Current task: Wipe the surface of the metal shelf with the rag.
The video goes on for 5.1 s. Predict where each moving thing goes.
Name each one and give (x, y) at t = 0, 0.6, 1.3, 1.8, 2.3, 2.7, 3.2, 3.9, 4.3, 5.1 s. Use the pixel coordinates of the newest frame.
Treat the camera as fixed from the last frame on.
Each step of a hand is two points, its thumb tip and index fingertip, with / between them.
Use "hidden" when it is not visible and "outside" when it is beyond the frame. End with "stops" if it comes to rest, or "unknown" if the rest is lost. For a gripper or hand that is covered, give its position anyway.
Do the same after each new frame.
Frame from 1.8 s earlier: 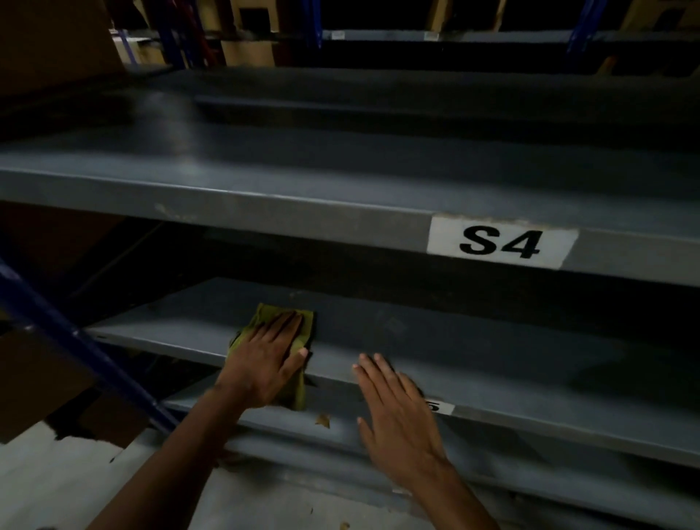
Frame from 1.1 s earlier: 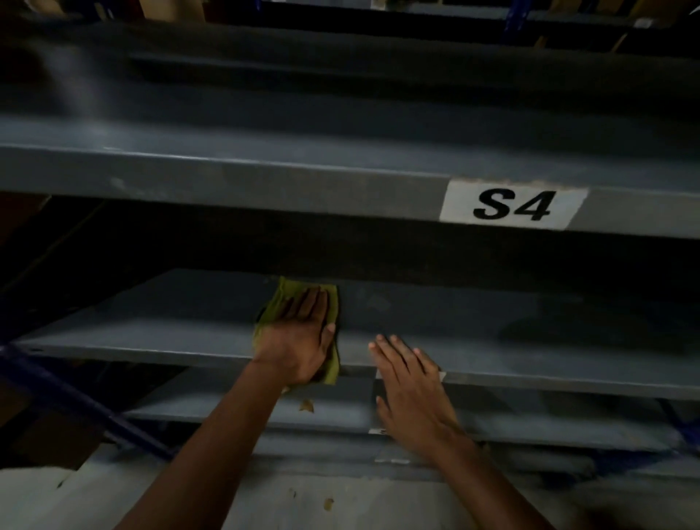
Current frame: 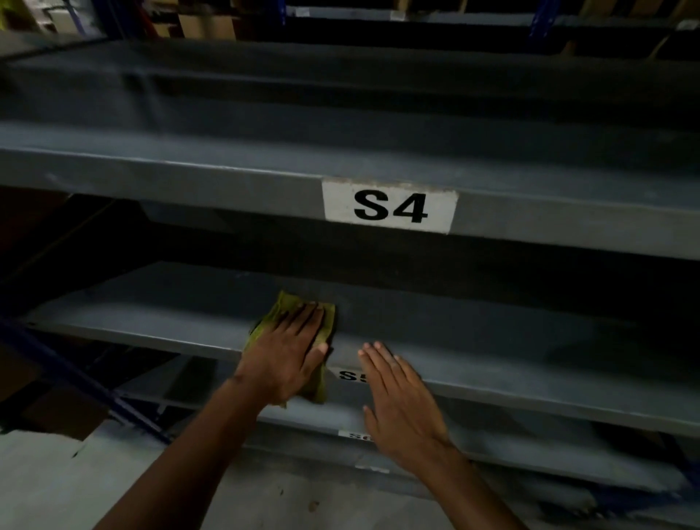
olive green rag: (293, 339) (303, 329) (320, 333) (377, 339) (360, 341) (408, 349) (397, 359) (460, 357) (454, 359) (498, 367)
left hand: (326, 344)/(318, 306) (342, 315)/(324, 284) (355, 315)/(340, 281) (416, 332)/(396, 301) (399, 325)/(375, 291) (444, 336)/(426, 302) (436, 349)/(408, 311) (501, 356)/(484, 318) (495, 353)/(467, 315) (547, 366)/(509, 325)
right hand: (366, 418)/(367, 353) (381, 423)/(395, 357) (427, 439)/(427, 370) (432, 439)/(428, 370) (470, 426)/(476, 368) (475, 434)/(472, 369) (489, 430)/(476, 369) (497, 424)/(503, 367) (537, 440)/(528, 374) (550, 451)/(543, 377)

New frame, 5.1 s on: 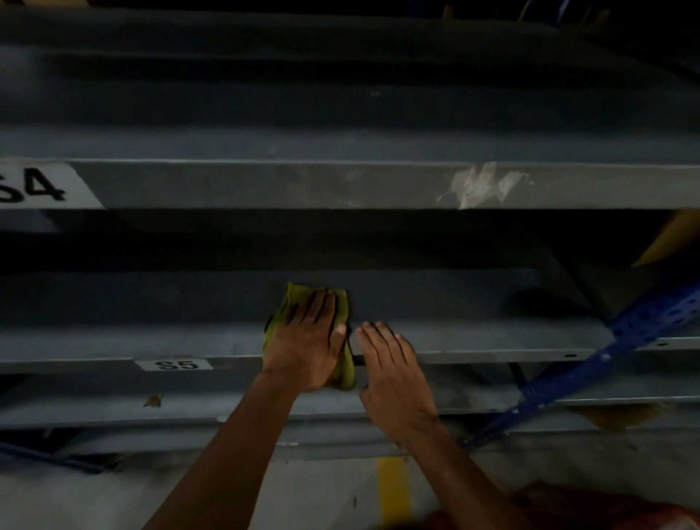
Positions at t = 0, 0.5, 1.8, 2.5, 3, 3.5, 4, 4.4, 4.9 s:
olive green rag: (311, 331) (309, 323) (386, 322) (364, 328) (423, 326) (419, 326) (466, 322) (443, 327) (485, 322)
left hand: (344, 323)/(331, 290) (337, 293)/(320, 266) (418, 303)/(401, 272) (394, 301)/(373, 272) (462, 311)/(439, 281) (453, 306)/(425, 275) (506, 314)/(481, 280) (478, 308)/(447, 277) (525, 305)/(499, 273)
right hand: (369, 399)/(363, 333) (386, 401)/(397, 331) (425, 399)/(436, 333) (451, 393)/(465, 332) (450, 387)/(465, 330) (487, 392)/(504, 335) (477, 386)/(501, 333) (517, 388)/(530, 339) (503, 385)/(522, 338)

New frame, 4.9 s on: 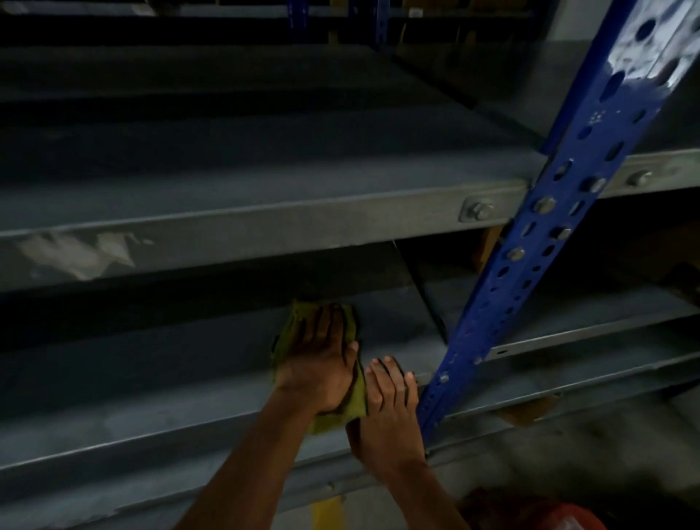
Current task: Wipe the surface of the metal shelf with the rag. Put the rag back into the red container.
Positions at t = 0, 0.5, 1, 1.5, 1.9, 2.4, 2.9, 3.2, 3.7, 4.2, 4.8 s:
olive green rag: (319, 362) (303, 364) (356, 345) (352, 340) (397, 353) (379, 364) (314, 382) (311, 394) (312, 414) (344, 453) outside
left hand: (354, 338)/(337, 303) (332, 331)/(316, 296) (387, 318)/(379, 285) (385, 312)/(379, 283) (433, 345)/(436, 313) (400, 392)/(403, 344) (344, 400)/(344, 359) (318, 363)/(320, 358) (276, 344)/(328, 354) (275, 403)/(349, 426) outside
right hand: (353, 426)/(370, 370) (388, 432)/(401, 372) (383, 418)/(403, 370) (391, 438)/(402, 375) (390, 432)/(411, 389) (405, 422)/(422, 382) (393, 421)/(423, 361) (373, 430)/(380, 393) (328, 369)/(321, 363) (382, 411)/(377, 384) outside

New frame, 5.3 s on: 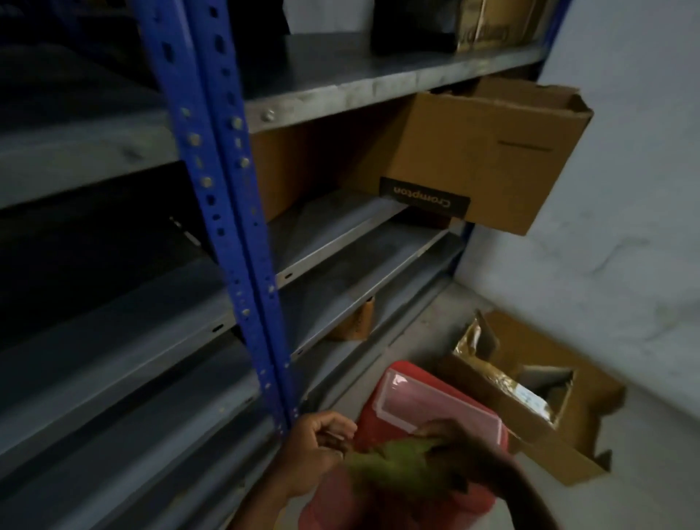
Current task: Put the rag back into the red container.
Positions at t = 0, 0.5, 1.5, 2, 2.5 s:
olive green rag: (374, 419) (455, 402) (423, 416) (424, 420) (407, 416)
left hand: (342, 460)/(353, 437) (385, 404)/(380, 418) (384, 409)/(379, 407) stops

